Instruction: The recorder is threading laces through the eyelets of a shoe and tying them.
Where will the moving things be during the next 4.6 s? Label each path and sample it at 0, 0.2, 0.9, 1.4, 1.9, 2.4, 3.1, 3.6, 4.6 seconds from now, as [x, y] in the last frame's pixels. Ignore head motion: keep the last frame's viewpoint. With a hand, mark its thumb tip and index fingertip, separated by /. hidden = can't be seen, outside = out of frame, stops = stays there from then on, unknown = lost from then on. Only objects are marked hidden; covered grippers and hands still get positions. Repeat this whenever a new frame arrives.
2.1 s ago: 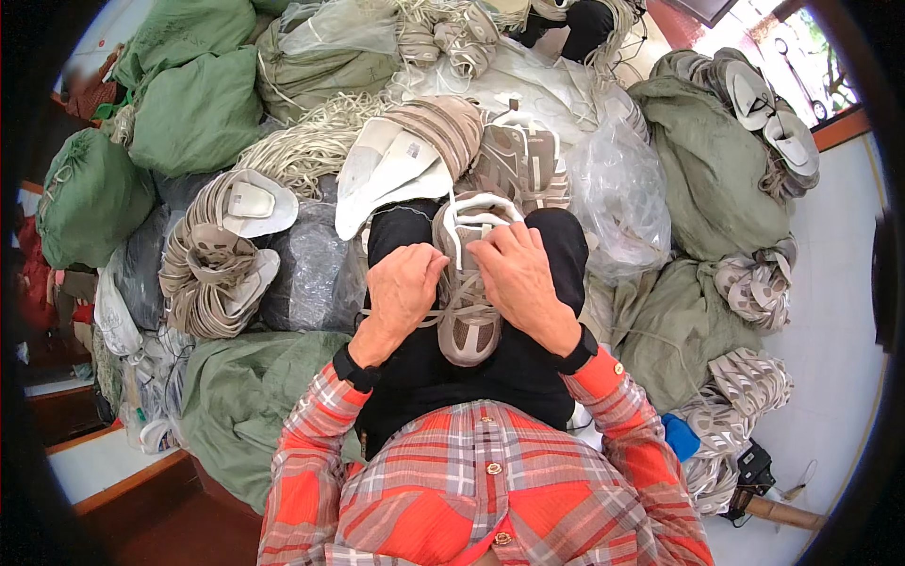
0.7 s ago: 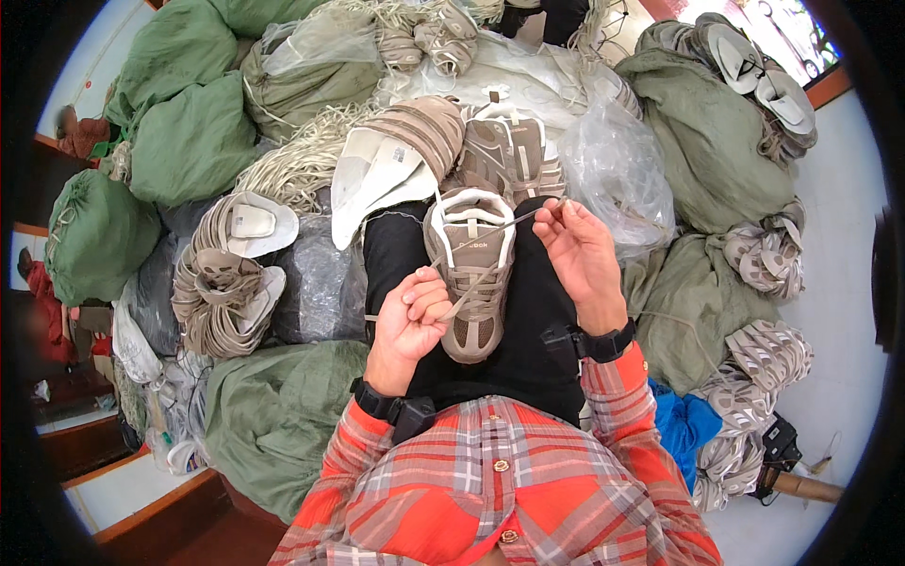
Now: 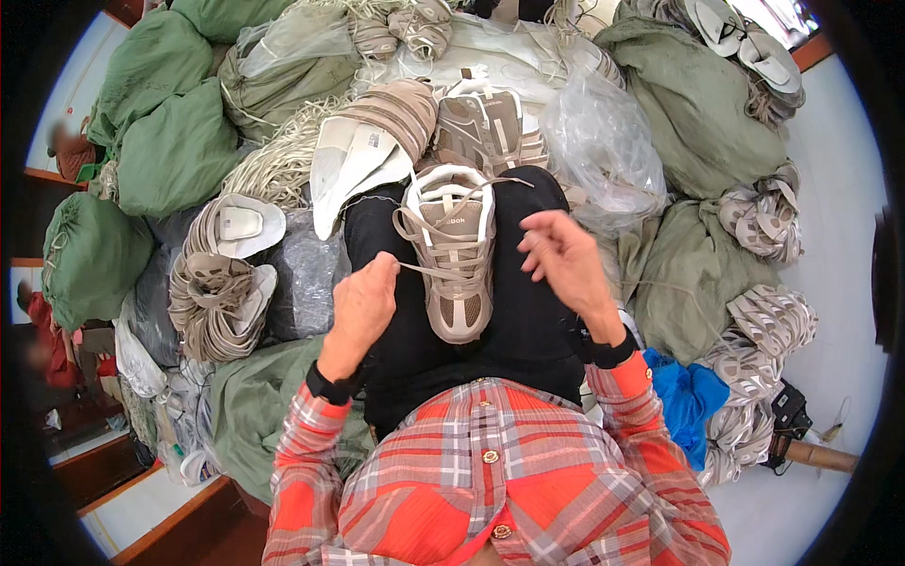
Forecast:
flat tan shoelace: [431, 270] [425, 275] [378, 310] [341, 329] [330, 421] [443, 295] [443, 292] [444, 275] [537, 269]
left hand: [394, 267]/[388, 268] [375, 270]/[382, 266] [369, 310]/[379, 319] [248, 403]/[253, 407] [178, 371]/[182, 363] [429, 284]/[427, 286] [432, 281]/[427, 283] [438, 285]/[431, 288] [434, 310]/[431, 309]
right hand: [538, 232]/[532, 221] [469, 276]/[460, 267] [383, 312]/[394, 320] [435, 255]/[449, 265] [403, 450]/[403, 433] [463, 295]/[459, 280] [456, 308]/[445, 278] [450, 282]/[457, 277] [812, 255]/[812, 251]

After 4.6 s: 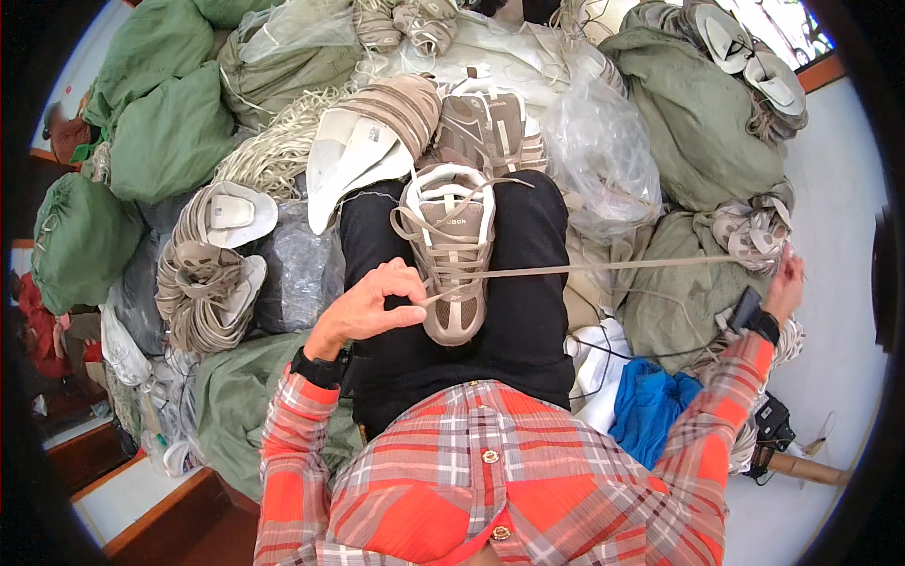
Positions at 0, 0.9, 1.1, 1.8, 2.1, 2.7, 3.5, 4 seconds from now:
flat tan shoelace: [523, 272] [472, 277] [467, 285] [466, 288] [468, 281] [469, 274] [414, 266] [361, 304]
left hand: [423, 316]/[420, 314] [429, 290]/[428, 272] [447, 294]/[450, 265] [452, 287]/[465, 262] [443, 285]/[455, 266] [459, 267]/[455, 258] [156, 295]/[147, 282] [79, 360]/[75, 336]
right hand: [795, 259]/[795, 256] [503, 258]/[506, 253] [489, 273]/[493, 274] [486, 280]/[487, 268] [478, 278]/[481, 271] [483, 283]/[483, 262] [515, 337]/[525, 323] [408, 298]/[411, 287]

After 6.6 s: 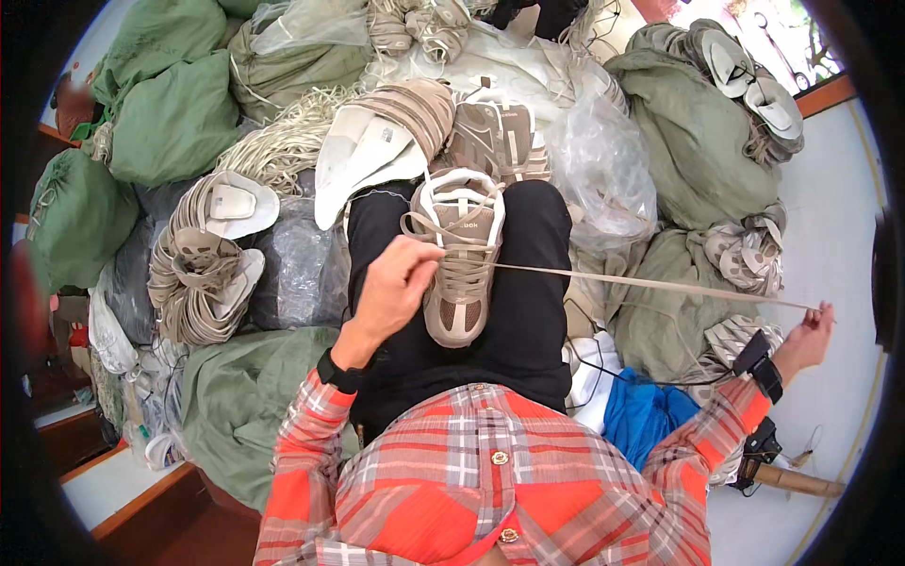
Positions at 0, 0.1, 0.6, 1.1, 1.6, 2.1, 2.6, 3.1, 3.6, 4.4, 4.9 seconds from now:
tan and white sneaker upper: [460, 256] [460, 256] [460, 256] [460, 256] [464, 255] [469, 255] [471, 254] [468, 252] [468, 252] [468, 252] [478, 244]
flat tan shoelace: [530, 269] [547, 271] [354, 257] [454, 274] [457, 266] [463, 268] [465, 262] [464, 261] [466, 256] [554, 278] [485, 262]
left hand: [435, 273]/[439, 255] [489, 276]/[503, 259] unknown
right hand: [829, 309]/[826, 302] [850, 322]/[849, 314] [766, 182]/[753, 170] [576, 216]/[565, 214] [477, 255]/[476, 247] [483, 260]/[481, 251] [482, 267]/[480, 253] [536, 278]/[538, 273] [536, 268]/[541, 257] [738, 293]/[743, 278] [503, 263]/[503, 261]

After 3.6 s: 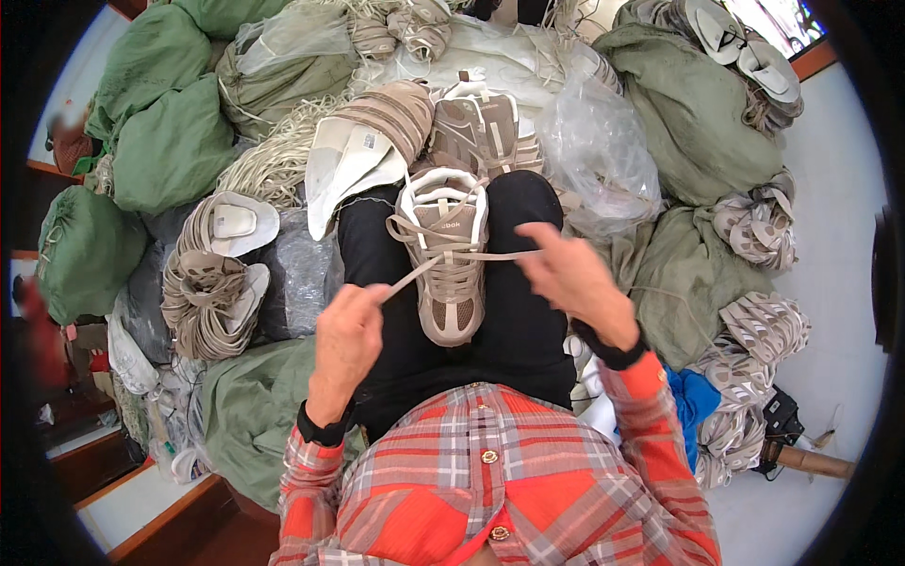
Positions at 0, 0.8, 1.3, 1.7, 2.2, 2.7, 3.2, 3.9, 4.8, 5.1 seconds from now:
flat tan shoelace: [451, 256] [549, 269] [473, 261] [468, 271] [460, 277] [460, 269] [388, 260] [366, 338] [424, 267] [423, 280]
left hand: [374, 307]/[383, 294] [510, 283]/[517, 267] [457, 271]/[458, 248] [451, 263]/[461, 243] [461, 247]/[463, 242] [422, 259]/[426, 266] [105, 307]/[102, 304] [334, 260]/[348, 255] [414, 253]/[408, 254] [408, 249]/[406, 255]
right hand: [525, 262]/[530, 249] [746, 268]/[750, 252] [491, 260]/[492, 258] [486, 262]/[487, 254] [477, 263]/[485, 254] [483, 305]/[495, 305] [475, 264]/[466, 251] [393, 349]/[394, 335] [431, 267]/[425, 249] [433, 245]/[423, 239]

